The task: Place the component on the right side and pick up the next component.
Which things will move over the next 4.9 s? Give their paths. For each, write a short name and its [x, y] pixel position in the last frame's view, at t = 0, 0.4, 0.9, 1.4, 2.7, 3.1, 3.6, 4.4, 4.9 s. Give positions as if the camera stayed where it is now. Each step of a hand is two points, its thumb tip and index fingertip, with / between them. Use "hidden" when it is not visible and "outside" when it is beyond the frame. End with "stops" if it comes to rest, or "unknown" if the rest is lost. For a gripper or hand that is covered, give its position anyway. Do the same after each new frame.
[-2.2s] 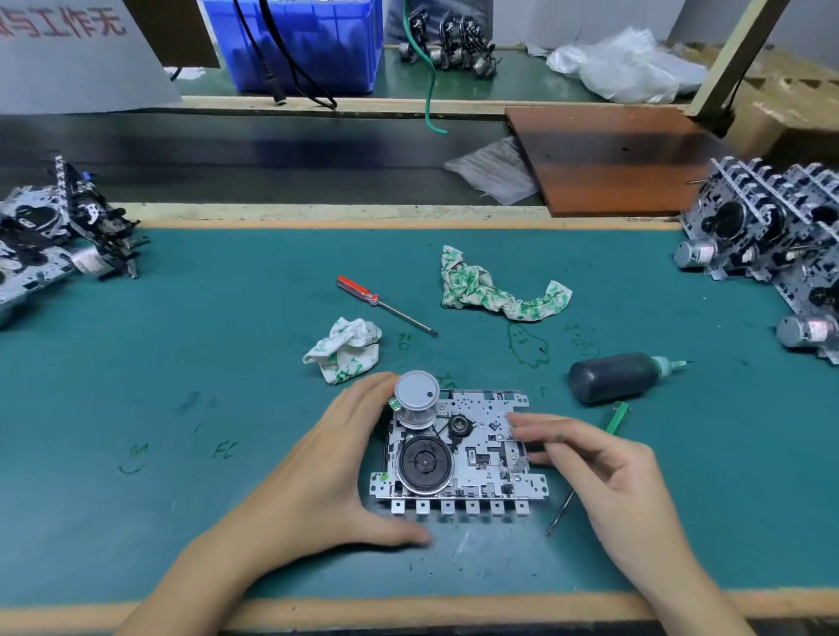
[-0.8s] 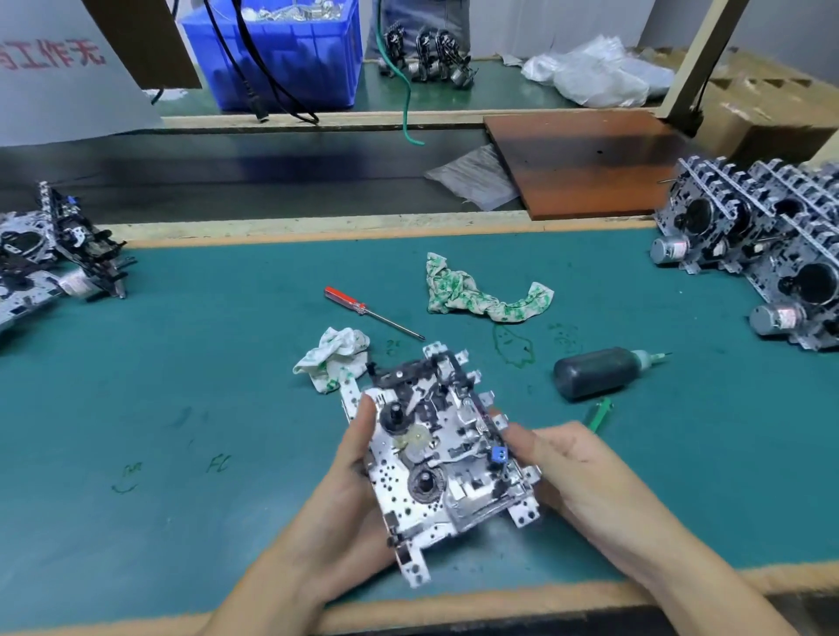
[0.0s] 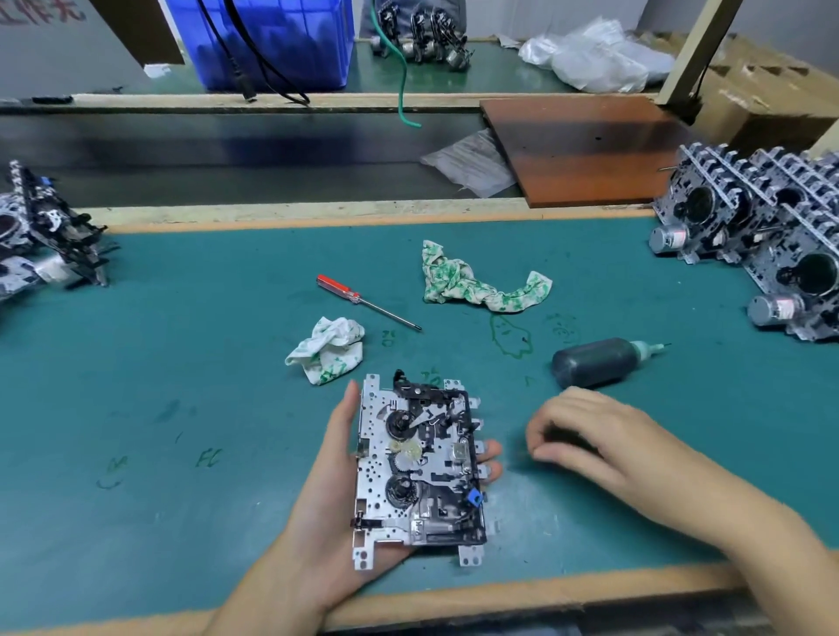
metal cassette mechanism with motor: [419, 466] [425, 468] [425, 469] [431, 469] [420, 470] [431, 453] [435, 453] [440, 459] [443, 457]
left hand: [369, 384]/[470, 423] [379, 388]/[469, 428] [373, 389]/[466, 426] [380, 401]/[430, 422] [401, 357]/[439, 416] [437, 537]/[354, 522] [435, 511]/[335, 530] [422, 513]/[337, 536] [435, 525]/[339, 533]
right hand: [522, 451]/[535, 458] [470, 459]/[509, 528] [465, 478]/[507, 531] [467, 471]/[543, 546] [471, 503]/[508, 442] [464, 498]/[521, 474] [462, 524]/[528, 487] [477, 493]/[532, 475] [473, 509]/[535, 486]

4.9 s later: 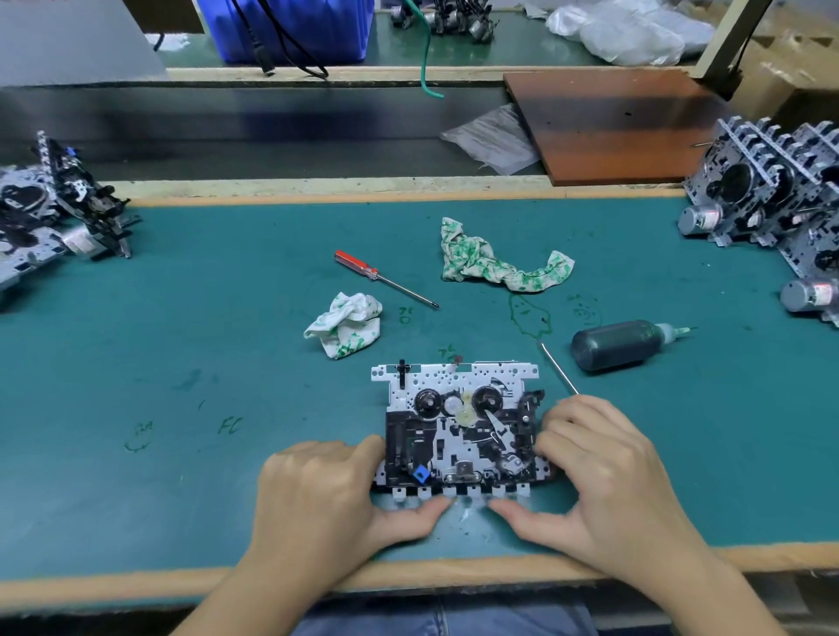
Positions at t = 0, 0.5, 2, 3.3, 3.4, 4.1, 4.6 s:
metal cassette mechanism with motor: [459, 433] [456, 430] [460, 430] [454, 424] [454, 424] [458, 407] [465, 436]
dark glue bottle with green nozzle: [623, 345] [623, 345] [623, 345] [623, 345] [623, 345] [706, 280] [593, 376]
left hand: [450, 497]/[356, 501] [449, 521]/[354, 496] [458, 516]/[357, 494] [389, 378]/[362, 421] [392, 381]/[347, 448] [422, 413]/[427, 386] [456, 468]/[452, 435]
right hand: [488, 483]/[550, 465] [491, 482]/[547, 470] [485, 481]/[553, 470] [528, 387]/[553, 470] [564, 368]/[564, 442] [685, 286]/[697, 248] [639, 333]/[587, 328]

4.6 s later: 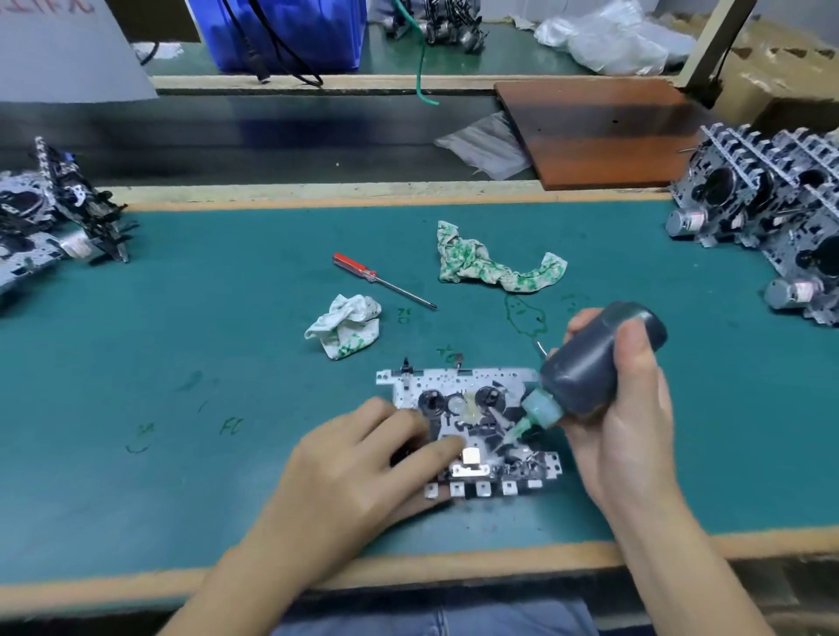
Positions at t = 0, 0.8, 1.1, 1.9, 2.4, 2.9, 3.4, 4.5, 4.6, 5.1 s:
metal cassette mechanism with motor: [467, 430] [479, 417] [477, 416] [404, 397] [476, 439] [470, 431] stops
dark glue bottle with green nozzle: [590, 367] [589, 365] [592, 365] [625, 343] [621, 344] [614, 346] [610, 348] [597, 351] stops
left hand: [458, 461]/[454, 430] [474, 451]/[469, 415] [471, 451]/[468, 415] [360, 375]/[361, 421] [489, 520]/[463, 417] [451, 522]/[452, 362] [454, 522]/[447, 357] [459, 519]/[447, 359] [459, 523]/[447, 358] [460, 526]/[449, 356]
right hand: [633, 323]/[583, 322] [602, 317]/[572, 334] [607, 319]/[574, 327] [688, 305]/[607, 310] [676, 305]/[602, 316] [660, 303]/[593, 320] [652, 305]/[584, 323] [630, 307]/[572, 328] stops

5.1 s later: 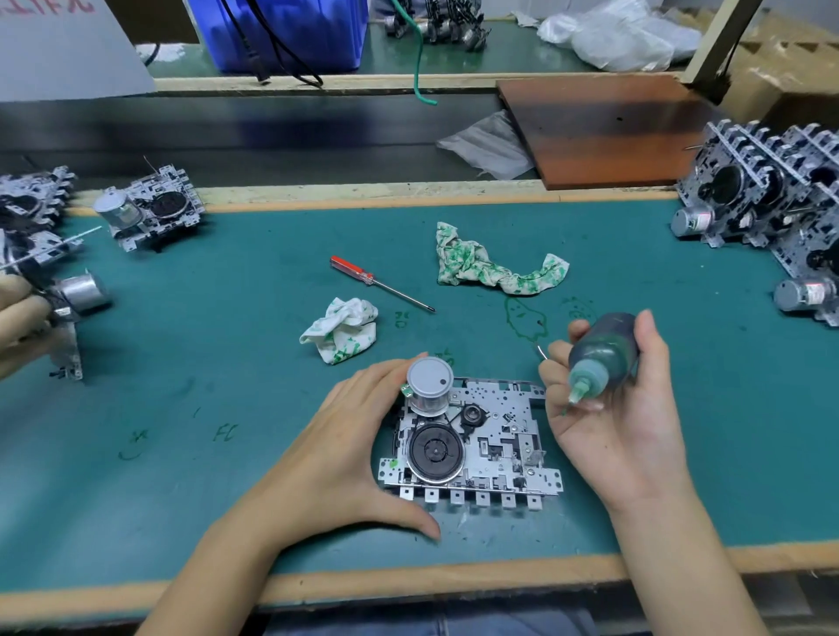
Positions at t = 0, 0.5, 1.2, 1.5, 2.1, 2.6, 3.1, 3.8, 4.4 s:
metal cassette mechanism with motor: [469, 441] [469, 441] [470, 439] [470, 440] [457, 443] [444, 404] [425, 434] [413, 436] [412, 438]
green-handled screwdriver: [543, 354] [543, 354] [543, 354] [543, 354] [543, 354] [543, 354] [543, 354] [526, 378] hidden
dark glue bottle with green nozzle: [604, 355] [602, 352] [607, 325] [601, 329] stops
left hand: [456, 539]/[445, 362] [454, 540]/[444, 356] [461, 524]/[446, 351] [457, 522]/[446, 354] [450, 516]/[448, 370] [372, 368]/[452, 367] [362, 330]/[474, 365] [361, 364]/[454, 383] [365, 365]/[459, 392]
right hand: [636, 310]/[576, 330] [641, 309]/[581, 324] [572, 332]/[611, 309] [586, 330]/[645, 301] [463, 542]/[450, 343] [461, 508]/[400, 417] [460, 471]/[389, 453] [517, 384]/[528, 400] [454, 440]/[488, 515]

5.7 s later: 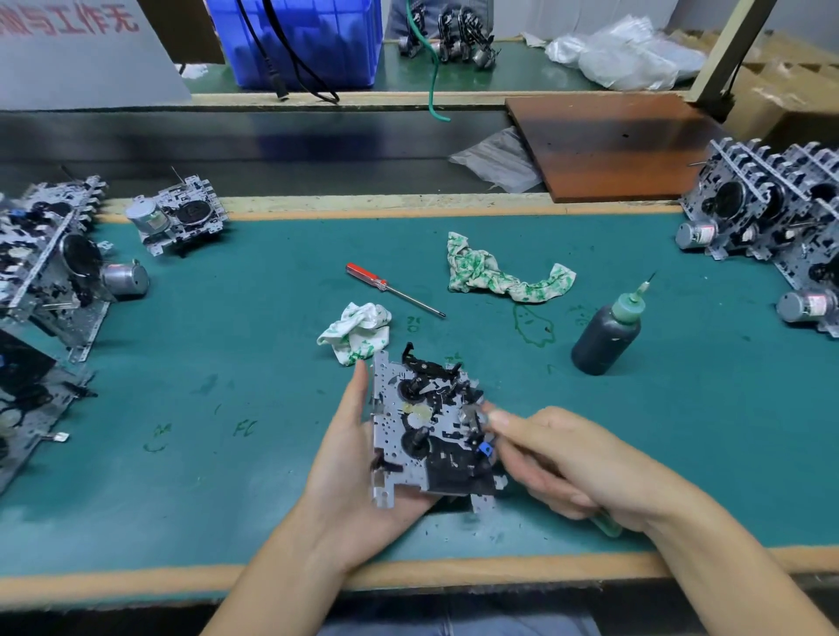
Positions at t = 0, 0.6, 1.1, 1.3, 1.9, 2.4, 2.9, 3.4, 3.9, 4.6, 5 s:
metal cassette mechanism with motor: [433, 430] [422, 435] [460, 430] [461, 424] [464, 423] [469, 427] [468, 425] [481, 434] [464, 432] [455, 405] [467, 404]
green-handled screwdriver: [577, 500] [527, 376] [552, 399] stops
left hand: [374, 356]/[468, 386] [386, 344]/[472, 393] [410, 354]/[373, 405] [462, 492]/[381, 478] [460, 501]/[368, 491] [448, 502]/[366, 500] [464, 490]/[368, 490] [479, 524]/[397, 499] [416, 425]/[403, 477] [386, 333]/[350, 382] [497, 374]/[501, 369]
right hand: [481, 411]/[538, 486] [527, 382]/[523, 385] [492, 478]/[547, 453] [494, 467]/[546, 450] [492, 465]/[549, 458] [504, 464]/[557, 452] [497, 470]/[561, 465] [497, 475]/[570, 465] [548, 421]/[561, 477] [511, 392]/[525, 365] [475, 423]/[477, 374]

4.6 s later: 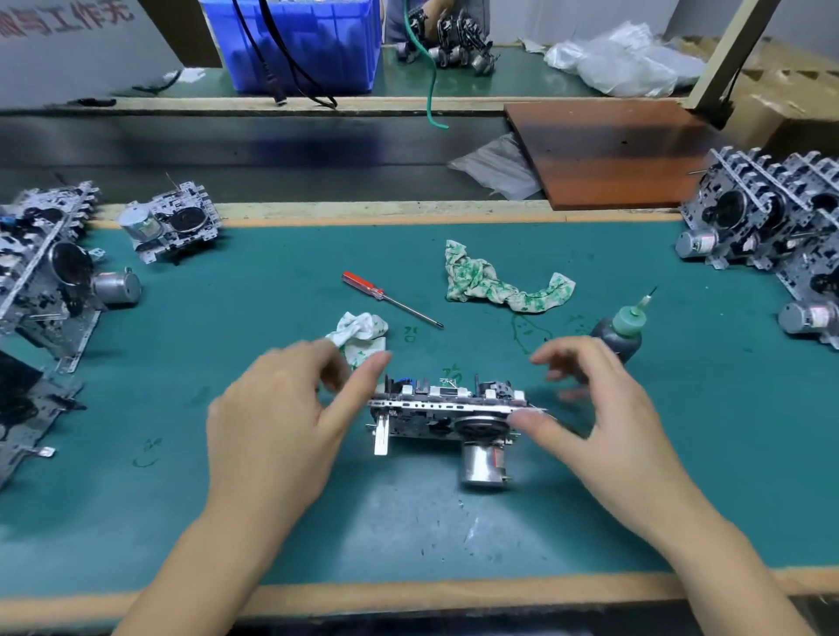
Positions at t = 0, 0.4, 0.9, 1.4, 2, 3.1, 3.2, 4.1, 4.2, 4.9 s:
metal cassette mechanism with motor: [452, 422] [464, 421] [466, 420] [465, 421] [467, 421] [465, 421] [464, 422] [574, 436] [682, 467] outside
left hand: [381, 349]/[345, 398] [495, 392]/[499, 387] [495, 394]/[503, 387] [498, 396]/[504, 390] [505, 402]/[504, 390] [497, 393]/[502, 390] [495, 396]/[504, 390] [584, 399]/[573, 396] [718, 416]/[688, 407] outside
right hand: [510, 411]/[524, 380] [473, 440]/[475, 389] [476, 442]/[478, 392] [502, 441]/[519, 413] [463, 455]/[469, 377] [495, 442]/[505, 417] [507, 408]/[518, 385] [574, 420]/[656, 437] [702, 440]/[824, 480] outside

